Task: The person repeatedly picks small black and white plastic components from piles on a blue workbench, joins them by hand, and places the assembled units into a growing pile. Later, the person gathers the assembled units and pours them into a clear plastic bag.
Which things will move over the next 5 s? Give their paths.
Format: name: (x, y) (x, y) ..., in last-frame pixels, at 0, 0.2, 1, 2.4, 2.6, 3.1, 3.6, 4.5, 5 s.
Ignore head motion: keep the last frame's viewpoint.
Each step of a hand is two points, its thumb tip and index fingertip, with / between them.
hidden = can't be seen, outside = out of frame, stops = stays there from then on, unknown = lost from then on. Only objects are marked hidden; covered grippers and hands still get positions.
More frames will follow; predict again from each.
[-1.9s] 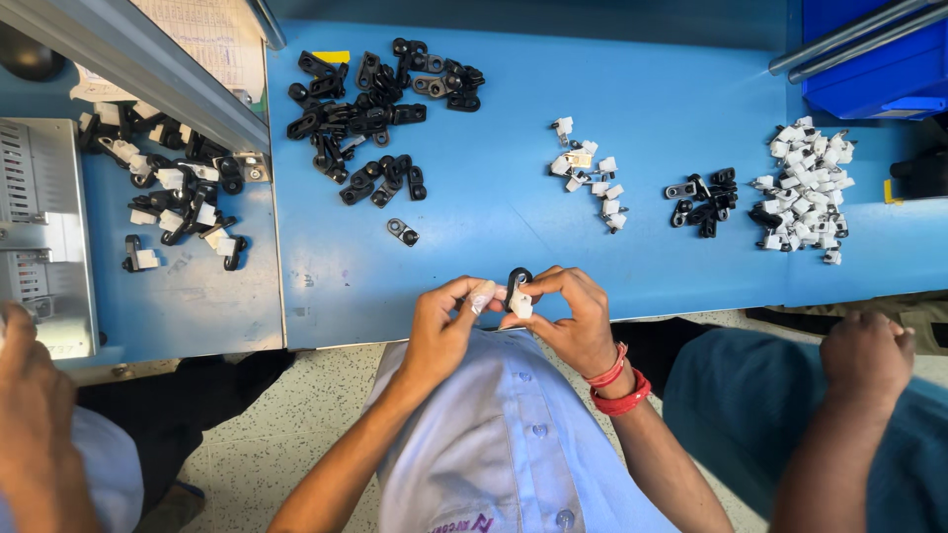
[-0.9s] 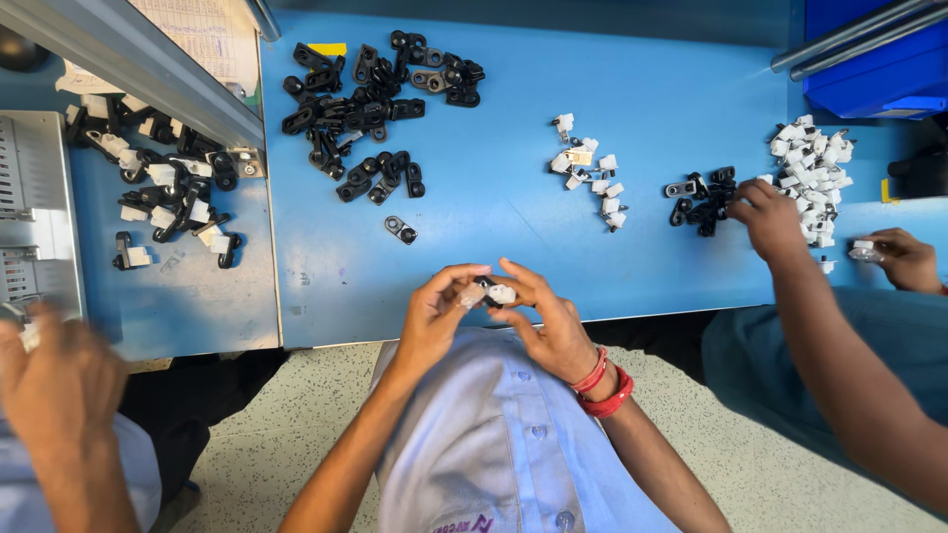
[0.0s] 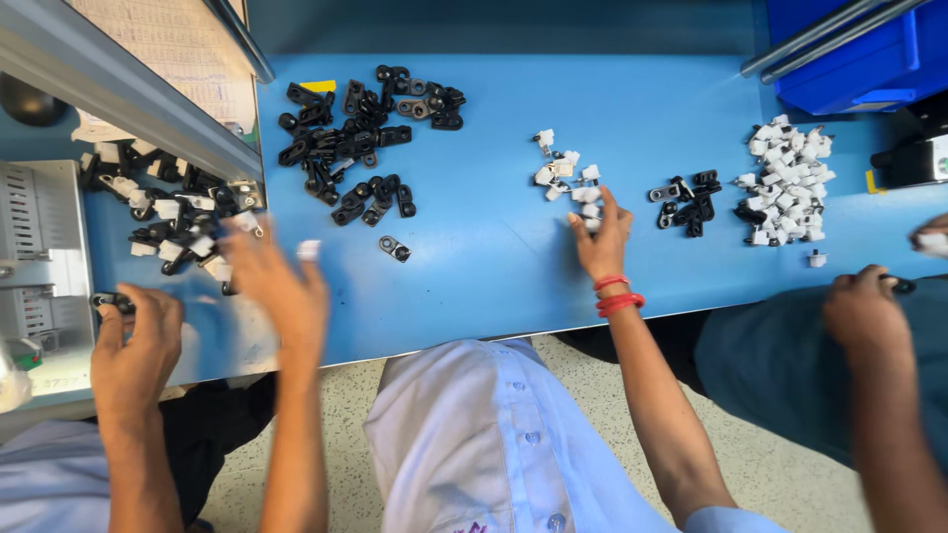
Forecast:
black and white assembled unit: (249, 225) (233, 215) stops
black plastic link: (394, 247) (394, 252) (484, 277) (500, 299) (501, 287) (499, 317) (509, 318) (494, 304) (498, 323)
white plastic clip with spring: hidden (514, 246) (496, 276) (510, 297) (511, 285) (507, 318) (522, 318) (507, 315) (508, 341)
white plastic clip with spring: hidden (505, 239) (479, 257) stops
left hand: (307, 258)/(262, 218) (396, 267)/(393, 234) (477, 289)/(476, 265) (490, 314)/(486, 294) (489, 307)/(485, 288) (486, 318)/(497, 324) (471, 328)/(488, 310) (478, 294)/(488, 295) (487, 304)/(497, 307)
right hand: (571, 219)/(599, 191) (502, 256)/(505, 230) (502, 271)/(500, 261) (519, 300)/(505, 274) (514, 289)/(508, 261) (505, 324)/(513, 301) (509, 330)/(530, 302) (498, 335)/(508, 302) (493, 361)/(507, 320)

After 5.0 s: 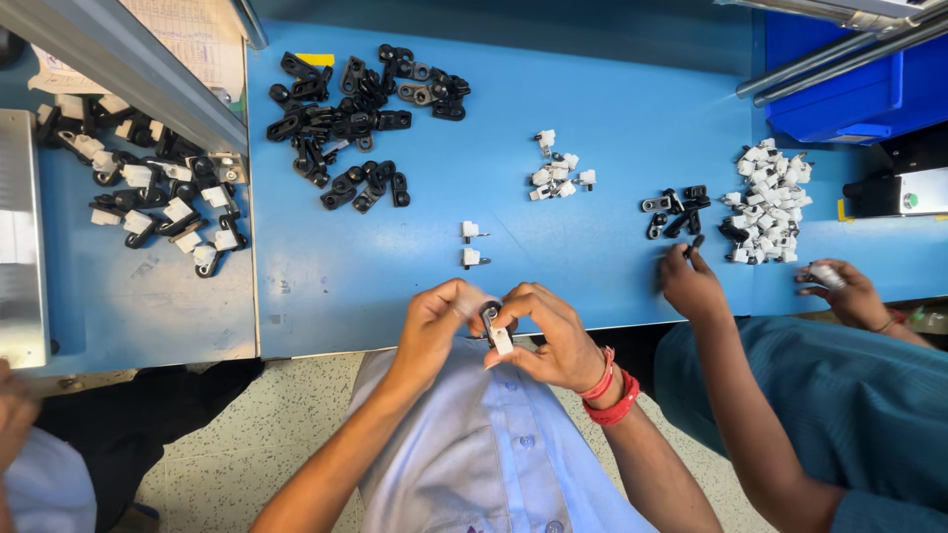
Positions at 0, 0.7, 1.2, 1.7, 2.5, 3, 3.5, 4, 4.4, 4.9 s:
black plastic link: (492, 321) (503, 312) (429, 303) (419, 224) hidden hidden hidden hidden hidden hidden
white plastic clip with spring: (501, 341) (510, 333) (436, 309) (425, 213) hidden hidden hidden hidden hidden hidden
white plastic clip with spring: (471, 258) (471, 258) (471, 258) (472, 268) (476, 286) (493, 279) (507, 328) (504, 293) (513, 311) (523, 311)
black plastic link: (400, 190) (400, 190) (400, 190) (400, 190) (400, 190) (479, 286) (477, 333) (492, 288) (507, 298) (506, 294)
left hand: (481, 301)/(490, 305) (483, 327)/(490, 291) (369, 271)/(383, 266) (441, 255)/(439, 223) (321, 210)/(316, 184) (471, 280)/(476, 258) (471, 309)/(484, 321) (476, 310)/(474, 296) (495, 310)/(503, 315) (491, 304)/(495, 304)
right hand: (486, 361)/(503, 320) (488, 359)/(517, 313) (499, 292)/(493, 259) (469, 274)/(473, 260) (471, 290)/(483, 281) (491, 289)/(501, 267) (515, 326)/(512, 318) (510, 304)/(513, 274) (500, 320)/(528, 299) (512, 312)/(528, 298)

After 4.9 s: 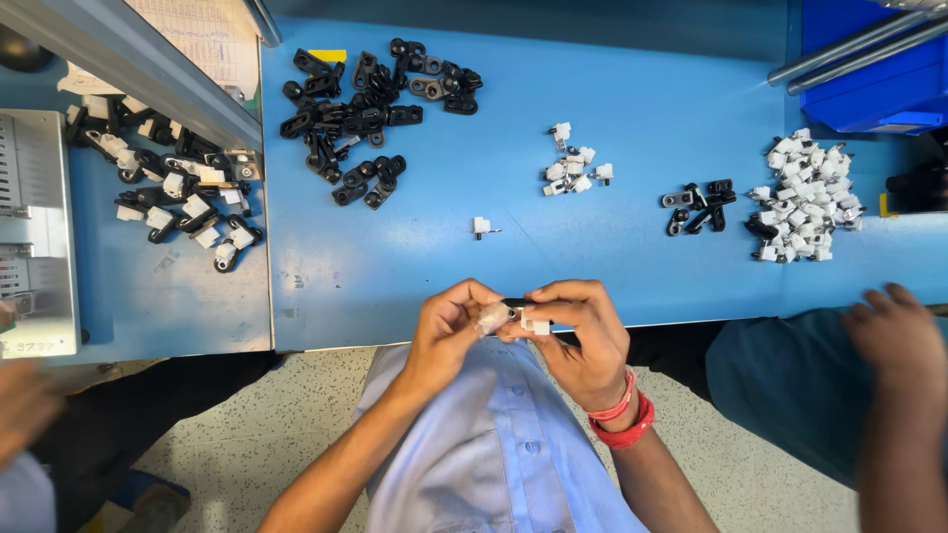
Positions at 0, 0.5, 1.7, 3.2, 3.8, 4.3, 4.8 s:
white plastic clip with spring: (536, 321) (526, 346) (536, 286) hidden hidden hidden hidden
white plastic clip with spring: (481, 225) (481, 225) (481, 225) (465, 254) (473, 309) (473, 299) (486, 313)
black plastic link: (517, 306) (514, 326) (513, 280) hidden hidden hidden hidden
black plastic link: hidden hidden hidden (460, 277) (474, 322) (477, 301) (498, 296)
left hand: (504, 312)/(508, 312) (501, 302)/(508, 308) (504, 297)/(515, 257) (449, 288)/(449, 250) (457, 302)/(466, 305) (462, 320)/(453, 300) (475, 313)/(478, 306)
right hand: (524, 322)/(541, 309) (510, 368)/(528, 325) (531, 296)/(542, 271) (472, 287)/(478, 277) (493, 309)/(486, 287) (488, 308)/(477, 279) (476, 326)/(494, 299)

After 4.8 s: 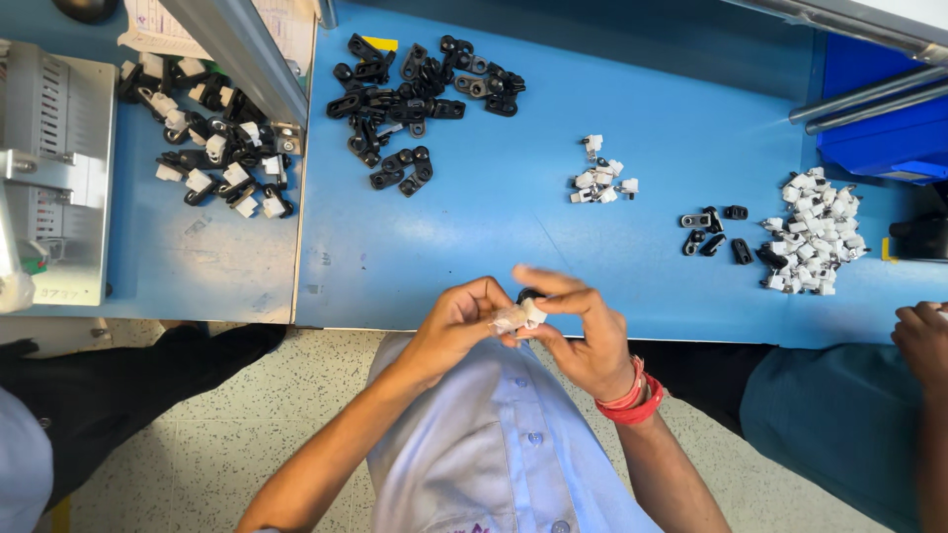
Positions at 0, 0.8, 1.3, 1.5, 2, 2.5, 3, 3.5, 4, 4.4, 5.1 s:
white plastic clip with spring: (532, 314) (574, 314) (549, 342) (556, 336) (553, 315) (406, 221) (379, 181) (347, 132) stops
black plastic link: (529, 299) (552, 300) (544, 318) (546, 315) (548, 293) (412, 207) (377, 168) (338, 124) stops
bunch of white plastic clips: (600, 178) (600, 178) (600, 178) (600, 178) (600, 178) (600, 178) (553, 182) (540, 226) (553, 225) stops
black plastic link: hidden hidden hidden hidden hidden hidden hidden (489, 133) (460, 163) (470, 170) (517, 268)
white plastic clip with spring: hidden hidden hidden hidden hidden hidden hidden hidden (511, 232) (506, 240) (532, 256)
left hand: (513, 313)/(516, 307) (511, 299)/(529, 296) (500, 311)/(513, 301) (495, 317)/(520, 300) (517, 309)/(531, 274) (381, 223)/(379, 192) (402, 151)/(392, 121) (496, 115)/(497, 102) (412, 210)/(420, 189) (457, 166)/(468, 144) (502, 262)/(506, 251)
right hand: (519, 326)/(542, 301) (546, 309)/(573, 304) (505, 364)/(536, 326) (511, 359)/(545, 320) (515, 331)/(553, 298) (537, 274)/(577, 226) (526, 184)/(532, 171) (496, 244)/(501, 222) (505, 242)/(511, 229) (507, 248)/(511, 230) (533, 261)/(532, 239)

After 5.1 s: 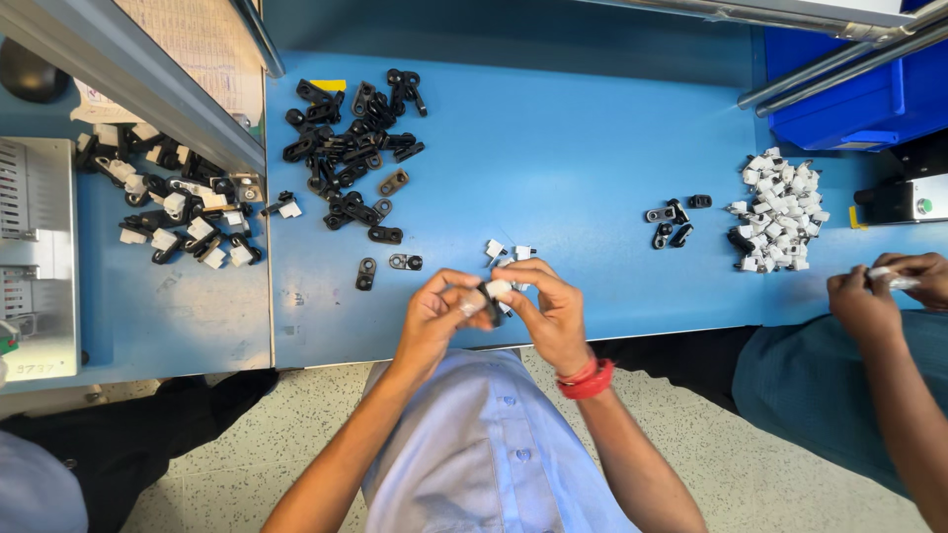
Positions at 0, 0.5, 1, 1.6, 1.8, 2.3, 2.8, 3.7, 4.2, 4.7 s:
black plastic link: (489, 302) (489, 306) (513, 315) (491, 311) (484, 311) (489, 343) (502, 334) (305, 269) hidden hidden
white plastic clip with spring: (499, 290) (500, 305) (523, 324) (509, 323) (511, 322) (498, 369) (511, 354) (310, 282) hidden hidden
black link with metal plate: (406, 262) (406, 262) (406, 262) (406, 262) (406, 262) (406, 262) (406, 262) (406, 262) (408, 267) (452, 304)
white plastic clip with spring: hidden hidden hidden hidden hidden hidden hidden (506, 302) (507, 307) (509, 339)
left hand: (474, 297)/(477, 286) (480, 325)/(474, 313) (503, 330)/(512, 325) (479, 320)/(490, 318) (456, 314)/(474, 316) (474, 340)/(482, 335) (483, 346)/(493, 331) (307, 276)/(285, 250) (416, 283)/(405, 257) (453, 316)/(449, 288)
right hand: (501, 295)/(496, 274) (511, 316)/(499, 285) (510, 336)/(531, 312) (503, 327)/(518, 309) (494, 325)/(512, 313) (483, 391)/(499, 349) (491, 385)/(513, 337) (529, 301)/(526, 269) (502, 315)/(510, 306) (501, 344)/(513, 329)

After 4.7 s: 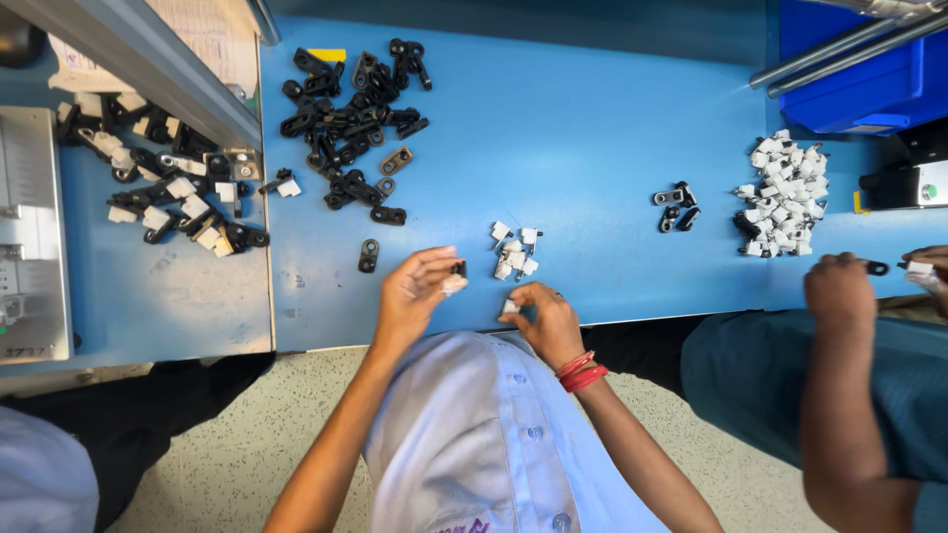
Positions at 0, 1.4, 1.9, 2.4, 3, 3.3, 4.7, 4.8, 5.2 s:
black link with metal plate: (458, 269) (507, 282) (519, 302) (512, 289) (518, 320) (520, 313) (247, 217) stops
white plastic clip with spring: (511, 308) (518, 281) (526, 308) (529, 305) (537, 344) (530, 338) hidden hidden hidden
white plastic clip with spring: (529, 235) (529, 235) (529, 235) (529, 235) (529, 235) (529, 235) (529, 235) (535, 234) (563, 242)
left hand: (457, 281)/(454, 252) (493, 304)/(491, 290) (509, 308)/(510, 310) (498, 298)/(501, 297) (509, 326)/(504, 312) (475, 315)/(499, 298) (270, 242)/(247, 201) (266, 238)/(242, 198) (406, 217)/(403, 197)
right hand: (502, 312)/(516, 297) (519, 293)/(524, 267) (515, 318)/(547, 303) (524, 304)/(542, 287) (510, 373)/(532, 325) (507, 360)/(531, 318) (535, 247)/(540, 216) (531, 242)/(530, 214) (540, 248)/(550, 227)

